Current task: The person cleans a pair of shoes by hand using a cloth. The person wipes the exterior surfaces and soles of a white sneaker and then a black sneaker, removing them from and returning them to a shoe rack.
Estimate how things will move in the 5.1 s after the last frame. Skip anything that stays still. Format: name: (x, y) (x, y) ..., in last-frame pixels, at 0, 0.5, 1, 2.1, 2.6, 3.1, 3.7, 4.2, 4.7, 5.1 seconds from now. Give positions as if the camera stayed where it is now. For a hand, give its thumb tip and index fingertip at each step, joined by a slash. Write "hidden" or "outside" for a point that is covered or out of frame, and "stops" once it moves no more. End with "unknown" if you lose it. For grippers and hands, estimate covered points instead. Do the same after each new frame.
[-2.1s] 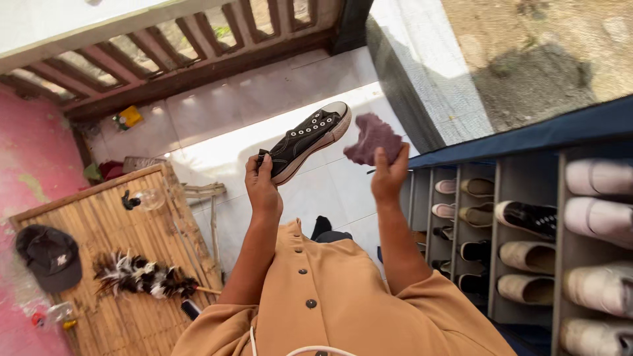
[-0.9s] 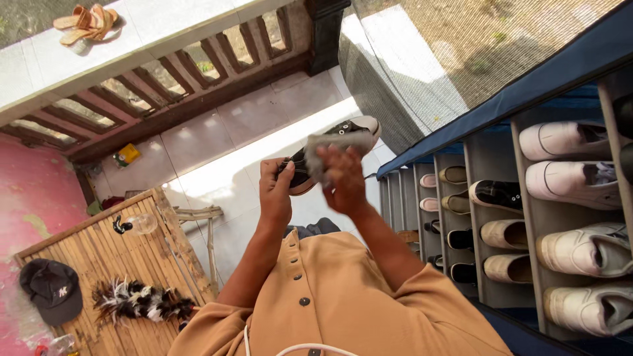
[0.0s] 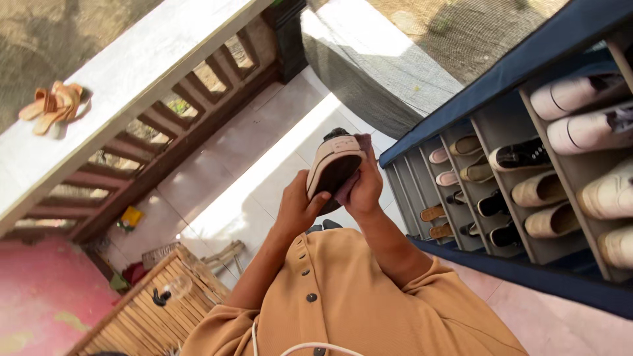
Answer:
black canvas sneaker with white toe cap: (334, 168) (306, 165) (287, 157) (393, 133) (407, 156) (367, 128) (399, 147) (379, 140) (349, 124) (404, 169)
purple-grey cleaning cloth: (356, 170) (376, 158) (317, 125) (407, 164) (442, 163) (412, 177) (428, 173) (422, 166) (409, 186) (446, 158)
left hand: (332, 191)/(317, 170) (302, 186)/(288, 169) (286, 174)/(264, 165) (386, 148)/(376, 143) (397, 165)/(397, 156) (353, 133)/(366, 130) (390, 153)/(393, 150) (368, 149)/(375, 150) (329, 130)/(348, 119) (398, 168)/(400, 167)
right hand: (363, 151)/(352, 136) (401, 159)/(397, 144) (300, 149)/(298, 138) (393, 190)/(403, 159) (428, 214)/(423, 165) (413, 230)/(407, 178) (421, 221)/(418, 170) (421, 223)/(414, 164) (407, 242)/(397, 190) (439, 206)/(461, 135)

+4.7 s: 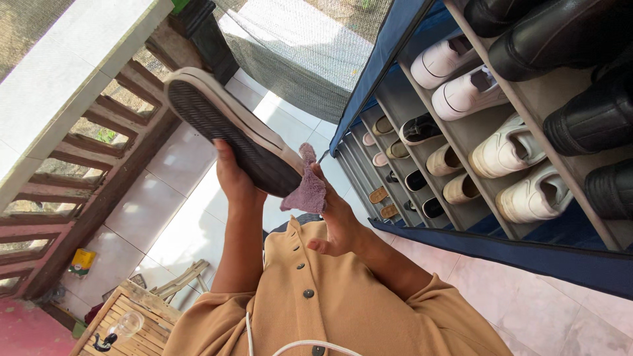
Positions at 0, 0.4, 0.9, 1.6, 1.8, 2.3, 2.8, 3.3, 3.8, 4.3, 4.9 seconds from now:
black canvas sneaker with white toe cap: (240, 135) (311, 167) (247, 139) (251, 131) (284, 137) (281, 141) (291, 154) (270, 139) (305, 162) (259, 137) (298, 161)
purple-grey cleaning cloth: (306, 186) (320, 154) (299, 193) (290, 187) (295, 182) (294, 159) (352, 167) (291, 182) (361, 125) (304, 193) (291, 134)
left hand: (216, 146)/(242, 130) (301, 168)/(311, 165) (227, 152)/(243, 134) (254, 154)/(255, 122) (275, 160)/(292, 138) (280, 159)/(292, 144) (277, 156)/(289, 137) (258, 143)/(270, 126) (286, 157)/(296, 141) (237, 136)/(253, 120) (285, 153)/(290, 137)
right hand: (310, 242)/(299, 192) (323, 202)/(331, 129) (303, 237)/(300, 195) (290, 222)/(287, 191) (288, 224)/(289, 168) (292, 176)/(287, 141) (366, 156)/(349, 143) (305, 205)/(301, 179) (368, 156)/(356, 126) (329, 201)/(315, 191) (294, 172)/(296, 137)

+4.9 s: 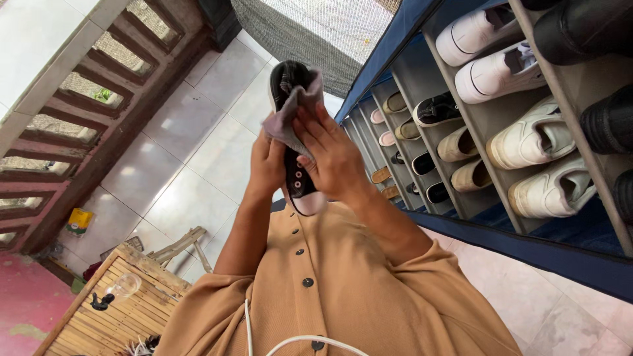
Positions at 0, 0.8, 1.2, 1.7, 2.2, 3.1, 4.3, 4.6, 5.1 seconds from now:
black canvas sneaker with white toe cap: (299, 143) (317, 152) (308, 155) (270, 125) (307, 150) (298, 148) (282, 136) (275, 123) (286, 138)
purple-grey cleaning cloth: (294, 114) (362, 103) (335, 126) (298, 171) (315, 102) (303, 103) (286, 129) (284, 152) (290, 132)
left hand: (285, 134)/(291, 118) (304, 141)/(304, 115) (301, 144)/(302, 117) (257, 118)/(259, 103) (295, 139)/(297, 118) (284, 135)/(285, 117) (269, 127)/(263, 114) (256, 124)/(253, 110) (272, 132)/(265, 118)
right hand: (296, 155)/(298, 118) (337, 139)/(347, 99) (331, 146)/(331, 121) (299, 204)/(301, 184) (313, 126)/(311, 108) (306, 138)/(303, 123) (283, 163)/(280, 139) (286, 178)/(277, 151) (290, 159)/(285, 134)

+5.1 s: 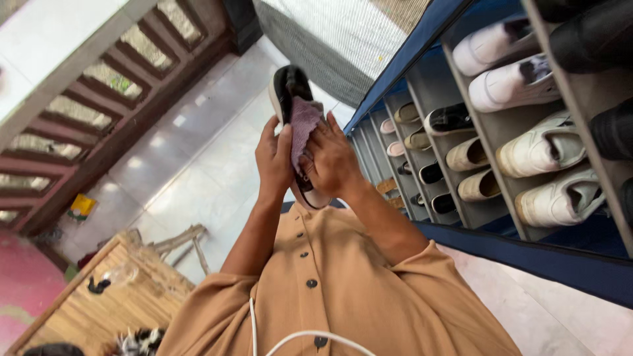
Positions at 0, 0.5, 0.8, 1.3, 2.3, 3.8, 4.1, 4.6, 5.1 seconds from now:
black canvas sneaker with white toe cap: (298, 135) (289, 124) (268, 112) (280, 163) (217, 191) (122, 128) (124, 138) (143, 145) (113, 156)
purple-grey cleaning cloth: (304, 129) (299, 119) (303, 161) (274, 131) (200, 142) (129, 183) (143, 198) (139, 208) (169, 178)
left hand: (285, 128)/(279, 114) (281, 124)/(272, 109) (250, 115)/(247, 97) (263, 156)/(261, 136) (208, 178)/(213, 155) (101, 138)/(121, 133) (88, 140)/(105, 128) (135, 150)/(144, 133) (79, 156)/(106, 140)
right hand: (301, 155)/(298, 130) (296, 147)/(294, 121) (304, 184)/(300, 162) (271, 145)/(267, 126) (195, 143)/(194, 136) (155, 195)/(137, 167) (160, 212)/(145, 186) (144, 203)/(132, 172) (157, 200)/(139, 175)

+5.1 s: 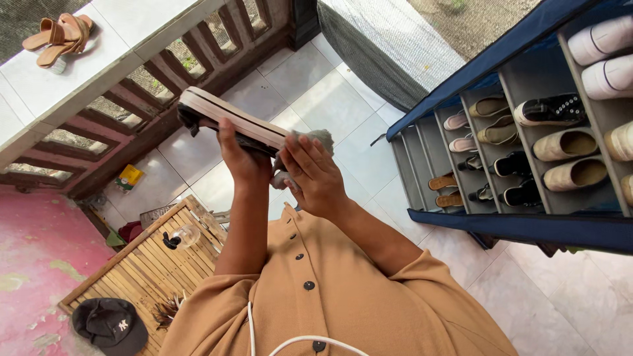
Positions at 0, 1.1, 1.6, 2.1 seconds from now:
black canvas sneaker with white toe cap: (242, 127) (343, 147) (327, 106) (326, 96)
purple-grey cleaning cloth: (305, 153) (407, 123) (353, 94) (331, 114)
left hand: (220, 123)/(234, 111) (267, 218)/(292, 138) (301, 163)/(301, 146) (299, 156)/(296, 140)
right hand: (286, 174)/(282, 147) (420, 108)/(411, 100) (343, 129)/(358, 95) (325, 145)/(322, 122)

